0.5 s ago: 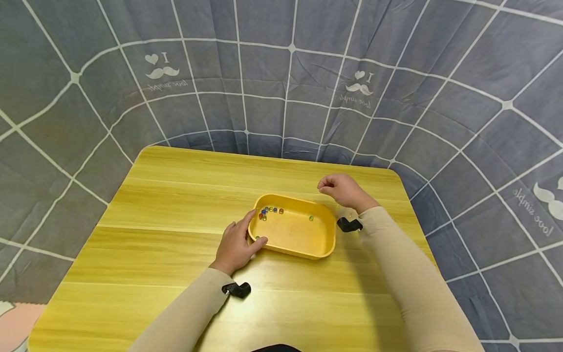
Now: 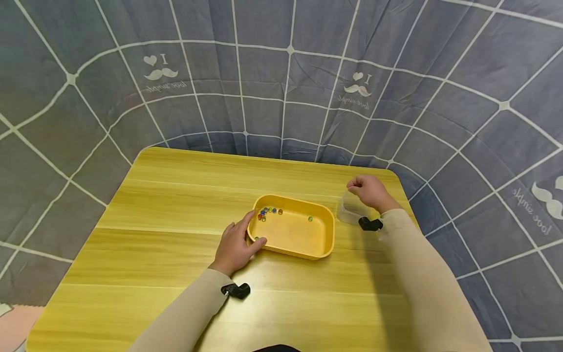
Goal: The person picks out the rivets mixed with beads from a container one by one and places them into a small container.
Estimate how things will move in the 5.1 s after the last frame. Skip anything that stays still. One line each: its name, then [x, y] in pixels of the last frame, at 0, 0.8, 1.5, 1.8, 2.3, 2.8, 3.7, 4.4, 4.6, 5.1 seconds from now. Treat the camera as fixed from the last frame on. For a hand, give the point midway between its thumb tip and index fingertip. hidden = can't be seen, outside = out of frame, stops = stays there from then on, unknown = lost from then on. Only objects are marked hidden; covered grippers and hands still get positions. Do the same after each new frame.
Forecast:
small metal rivet: [347, 189] [355, 198] hidden hidden hidden hidden hidden hidden hidden hidden
right hand: [346, 188] [354, 198] [304, 200] [270, 214] [255, 222] stops

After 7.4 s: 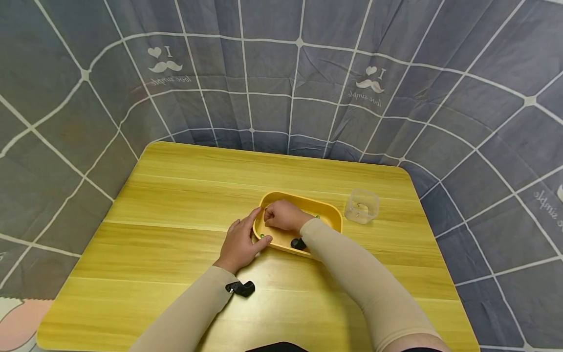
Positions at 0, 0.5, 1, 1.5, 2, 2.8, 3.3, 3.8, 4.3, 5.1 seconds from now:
right hand: [264, 225] [260, 228] [262, 231] [264, 224] [268, 220] [267, 221] [269, 221] [275, 217] [277, 214] [281, 213]

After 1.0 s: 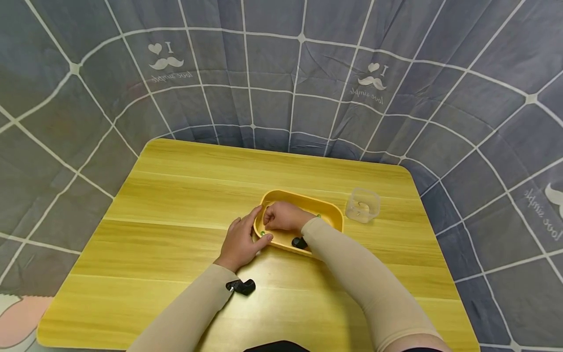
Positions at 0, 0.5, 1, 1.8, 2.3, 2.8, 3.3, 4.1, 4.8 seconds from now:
small metal rivet: hidden hidden hidden hidden hidden hidden hidden [285, 210] [295, 205]
right hand: [263, 229] [265, 222] [270, 218] [268, 219] [270, 219] [276, 215] [279, 212] [282, 211] [294, 205]

